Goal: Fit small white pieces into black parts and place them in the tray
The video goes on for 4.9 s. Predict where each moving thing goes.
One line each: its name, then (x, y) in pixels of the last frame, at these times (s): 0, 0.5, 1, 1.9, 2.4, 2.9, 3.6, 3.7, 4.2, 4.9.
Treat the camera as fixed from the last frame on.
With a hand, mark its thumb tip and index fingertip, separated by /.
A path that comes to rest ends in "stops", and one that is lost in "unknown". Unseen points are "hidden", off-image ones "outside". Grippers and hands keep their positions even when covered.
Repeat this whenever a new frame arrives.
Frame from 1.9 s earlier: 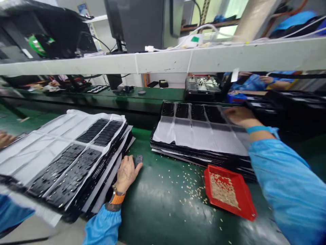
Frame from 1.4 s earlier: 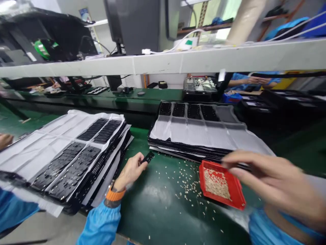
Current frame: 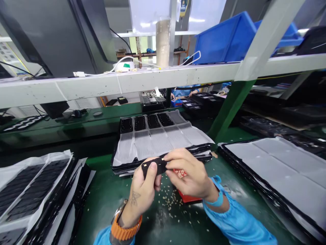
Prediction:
black plastic plate: (154, 167) (153, 173) (154, 172) (158, 168) (155, 171) (155, 173) (158, 176) (158, 176) (161, 169) (157, 176)
left hand: (156, 161)/(161, 166) (155, 169)/(162, 167) unknown
right hand: (169, 168)/(167, 168) (164, 178)/(161, 175) (165, 178)/(163, 178) (171, 168)/(163, 170) (166, 178)/(155, 179) (167, 180)/(155, 183) (167, 183)/(158, 188) (168, 183)/(158, 188) (176, 165)/(171, 164) (167, 183)/(158, 186)

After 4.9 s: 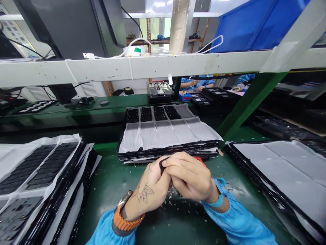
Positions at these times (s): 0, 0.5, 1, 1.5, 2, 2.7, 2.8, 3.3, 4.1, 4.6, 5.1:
black plastic plate: (163, 165) (169, 160) (161, 163) (162, 163) (162, 162) (166, 160) (167, 161) (169, 157) (166, 159) (171, 155) (167, 159)
left hand: (170, 166)/(174, 173) (172, 163)/(175, 167) (171, 162)/(171, 171) (171, 163)/(175, 170) (172, 162)/(176, 168) (171, 162)/(170, 165) (172, 163)/(170, 166) (165, 155)/(166, 158) (160, 153)/(164, 161) (164, 158)/(166, 159) (161, 160)/(161, 163)
right hand: (174, 173)/(164, 175) (187, 149)/(187, 156) (172, 177)/(166, 172) (171, 182)/(164, 174) (170, 178)/(163, 176) (174, 157)/(172, 156) (174, 154)/(174, 156) (175, 148)/(178, 155) (172, 151)/(175, 157) (170, 151)/(169, 152) (168, 159)/(169, 165)

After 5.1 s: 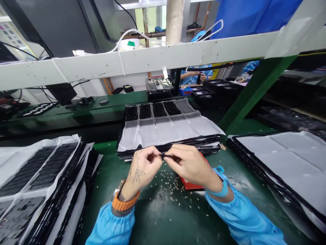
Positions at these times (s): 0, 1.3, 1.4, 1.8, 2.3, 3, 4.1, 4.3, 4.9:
black plastic plate: (165, 156) (169, 153) (180, 168) (195, 200) (191, 193) (167, 164) (174, 111) (171, 112) hidden
black plastic plate: hidden hidden hidden hidden hidden hidden hidden (102, 132) (158, 158)
left hand: (159, 157)/(159, 161) (164, 150)/(164, 157) (173, 159)/(172, 164) (188, 185)/(175, 184) (191, 178)/(189, 182) (169, 158)/(171, 162) (112, 135)/(108, 135) (108, 127)/(106, 127) (155, 158)/(161, 154)
right hand: (166, 156)/(167, 162) (174, 144)/(177, 148) (196, 153)/(182, 160) (201, 178)/(192, 184) (188, 176)/(192, 186) (175, 167)/(169, 153) (174, 113)/(173, 113) (174, 115)/(173, 116) (167, 154)/(160, 153)

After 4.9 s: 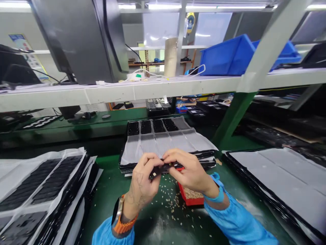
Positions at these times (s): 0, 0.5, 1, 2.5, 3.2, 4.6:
black plastic plate: (162, 169) (162, 162) (158, 168) (156, 170) (156, 172) (157, 176)
left hand: (159, 169)/(165, 165) (165, 162)/(158, 153) (164, 163)/(166, 159) (162, 168)/(166, 161) (162, 169)/(166, 158) (165, 175)/(173, 169)
right hand: (169, 165)/(164, 164) (175, 162)/(169, 150) (172, 166)/(169, 165) (168, 174)/(165, 174) (169, 182)/(159, 175) (166, 184)/(158, 183)

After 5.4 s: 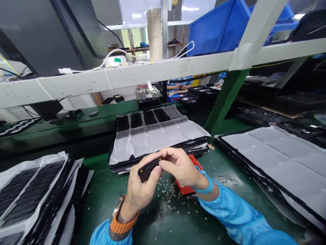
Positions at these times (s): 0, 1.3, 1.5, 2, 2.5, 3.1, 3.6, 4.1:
black plastic plate: (150, 169) (152, 160) (154, 155) (158, 166) (156, 165) (157, 157) (178, 187) (186, 203)
left hand: (159, 167)/(162, 154) (144, 155)/(150, 162) (146, 154)/(152, 163) (151, 163)/(153, 168) (151, 166)/(151, 171) (157, 161)/(154, 157) (170, 169)/(168, 178) (182, 181)/(175, 195)
right hand: (156, 164)/(164, 166) (154, 154)/(158, 158) (158, 150)/(161, 154) (158, 161)/(154, 163) (158, 163)/(153, 167) (160, 152)/(160, 149) (184, 161)/(177, 168) (187, 175)/(185, 187)

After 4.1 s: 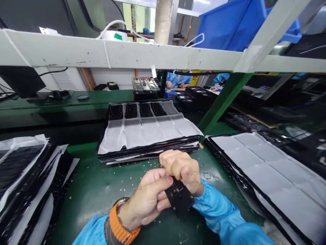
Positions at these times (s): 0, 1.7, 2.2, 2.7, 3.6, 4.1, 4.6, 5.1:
red tray of small white pieces: (176, 172) (176, 172) (176, 172) (176, 172) (218, 168) stops
loose small white pieces: (157, 184) (157, 184) (157, 184) (157, 184) (157, 184) (168, 178) (166, 182) (166, 184)
left hand: (177, 175)/(168, 188) (87, 198)/(92, 187) unknown

